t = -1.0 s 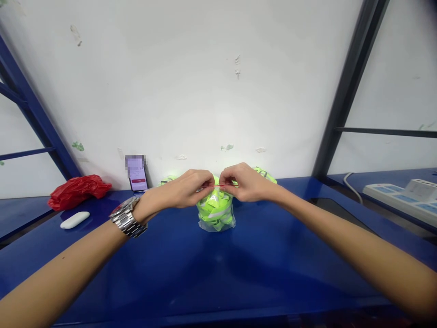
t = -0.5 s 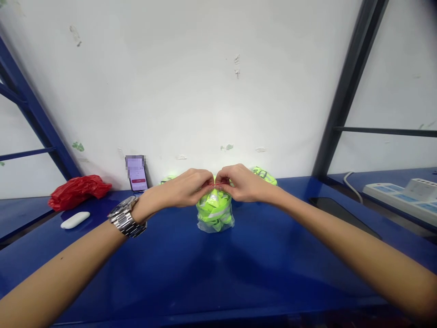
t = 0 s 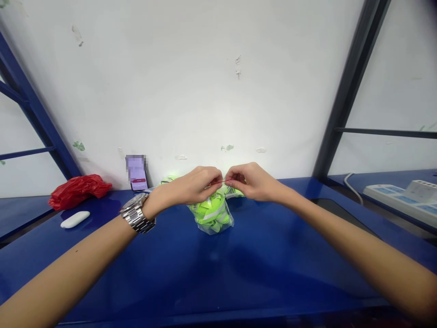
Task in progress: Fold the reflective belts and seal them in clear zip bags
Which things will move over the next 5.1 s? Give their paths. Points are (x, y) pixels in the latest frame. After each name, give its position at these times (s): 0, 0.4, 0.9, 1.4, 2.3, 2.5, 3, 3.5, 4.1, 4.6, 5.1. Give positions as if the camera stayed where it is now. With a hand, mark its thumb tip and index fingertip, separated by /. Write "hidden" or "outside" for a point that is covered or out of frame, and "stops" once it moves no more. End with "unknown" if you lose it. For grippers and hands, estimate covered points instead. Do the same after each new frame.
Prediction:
zip bag with neon reflective belt inside: (212, 211) (212, 212) (213, 212) (215, 213) (218, 212) (219, 212) (220, 212) (219, 212) (216, 211) (202, 212) (191, 198)
left hand: (221, 186)/(218, 189) (221, 186)/(218, 190) (223, 184)/(220, 190) (222, 186)/(218, 189) (217, 187)/(213, 191) (217, 188)/(213, 191) (219, 188)/(214, 193) (218, 188)/(211, 192) (200, 188)/(192, 193) (199, 218)/(195, 208) (184, 208)/(189, 208)
right hand: (228, 184)/(228, 187) (229, 185)/(230, 189) (228, 185)/(231, 189) (229, 184)/(229, 187) (228, 188)/(228, 189) (227, 187)/(226, 190) (229, 187)/(229, 190) (229, 186)/(228, 189) (228, 187)/(227, 190) (211, 193)/(213, 195) (226, 193)/(222, 193)

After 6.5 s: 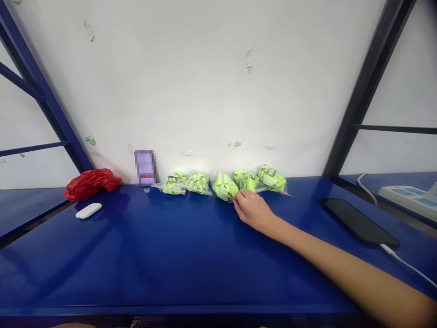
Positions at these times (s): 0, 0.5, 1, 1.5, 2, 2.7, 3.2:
neon reflective belt with black buckle: (225, 188) (226, 192) (225, 193) (225, 192) (224, 192) (232, 185) (216, 202)
clear zip bag: (225, 188) (226, 192) (225, 194) (225, 193) (224, 195) (237, 186) (222, 201)
right hand: (237, 200)/(238, 204) (234, 207)/(236, 210) (232, 208)/(235, 214) (231, 208)/(232, 216) (238, 197)/(238, 202) (247, 178)/(243, 183) (236, 189)/(236, 192)

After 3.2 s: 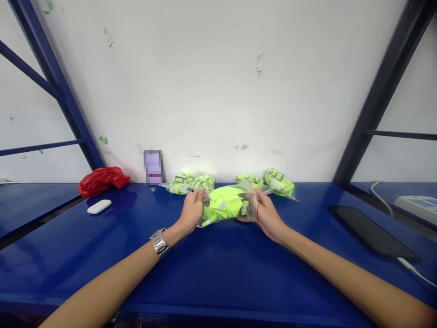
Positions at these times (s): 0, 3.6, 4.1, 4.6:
neon reflective belt with black buckle: (224, 204) (228, 219) (242, 216) (242, 203)
clear zip bag: (231, 203) (202, 170) stops
left hand: (206, 188)/(206, 201) (279, 309)/(294, 301) (230, 220)/(243, 193) (229, 183)/(226, 177)
right hand: (245, 192)/(244, 195) (249, 195)/(250, 199) (259, 183)/(262, 193) (264, 184)/(260, 191)

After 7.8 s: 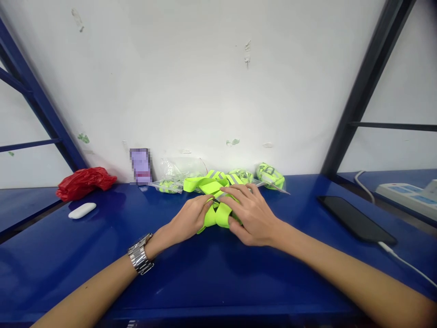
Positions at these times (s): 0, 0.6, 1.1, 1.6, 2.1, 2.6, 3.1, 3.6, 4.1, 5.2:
neon reflective belt with black buckle: (216, 199) (211, 206) (215, 203) (215, 201) (221, 200) (219, 201) (219, 201) (219, 203) (222, 198) (217, 195)
left hand: (214, 203)/(219, 201) (211, 209)/(221, 193) (219, 229)/(221, 205) (210, 221)/(213, 195) (208, 213)/(208, 189) (208, 214)/(208, 188) (209, 219)/(210, 190) (219, 221)/(223, 194) (227, 222)/(226, 214) (211, 186)/(207, 183)
right hand: (231, 219)/(220, 205) (228, 226)/(219, 212) (226, 224)/(222, 215) (230, 218)/(221, 197) (235, 210)/(230, 186) (235, 212)/(229, 183) (237, 218)/(230, 182) (230, 223)/(222, 192) (235, 207)/(233, 191) (219, 238)/(207, 232)

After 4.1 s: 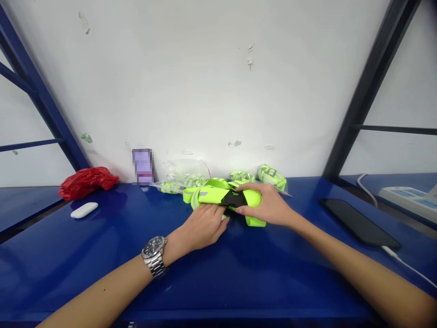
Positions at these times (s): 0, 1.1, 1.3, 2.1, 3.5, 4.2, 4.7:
neon reflective belt with black buckle: (224, 199) (219, 196) (218, 196) (218, 202) (217, 208) stops
left hand: (229, 223)/(228, 215) (213, 187)/(209, 184) (215, 188)/(208, 183) (221, 218)/(227, 214) (231, 246)/(227, 225) (234, 254)/(232, 219) (213, 236)/(222, 227)
right hand: (238, 208)/(236, 192) (222, 240)/(209, 233) (220, 218)/(218, 214) (237, 205)/(231, 197) unknown

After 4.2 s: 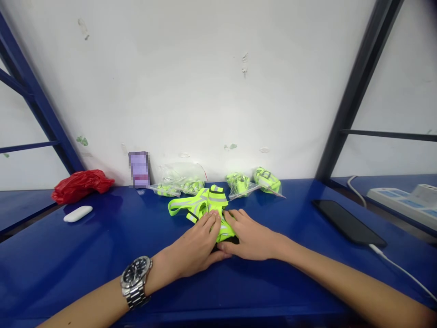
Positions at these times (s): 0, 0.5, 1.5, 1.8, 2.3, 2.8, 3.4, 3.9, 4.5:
neon reflective belt with black buckle: (210, 210) (210, 208) (211, 213) (210, 208) (212, 224) (211, 222) (217, 221) (215, 231) (211, 225)
left hand: (229, 253)/(227, 220) (210, 237)/(218, 228) (209, 224)/(214, 223) (216, 239)/(213, 230) (211, 220)/(204, 231) (207, 217)/(201, 224) (222, 240)/(220, 218) (222, 227)/(214, 233) (210, 205)/(210, 206)
right hand: (220, 242)/(218, 221) (228, 235)/(219, 229) (226, 238)/(219, 225) (223, 232)/(218, 224) (218, 226)/(222, 226) (215, 252)/(217, 226) (220, 224)/(228, 225) (220, 224)/(222, 224) (213, 244)/(214, 210)

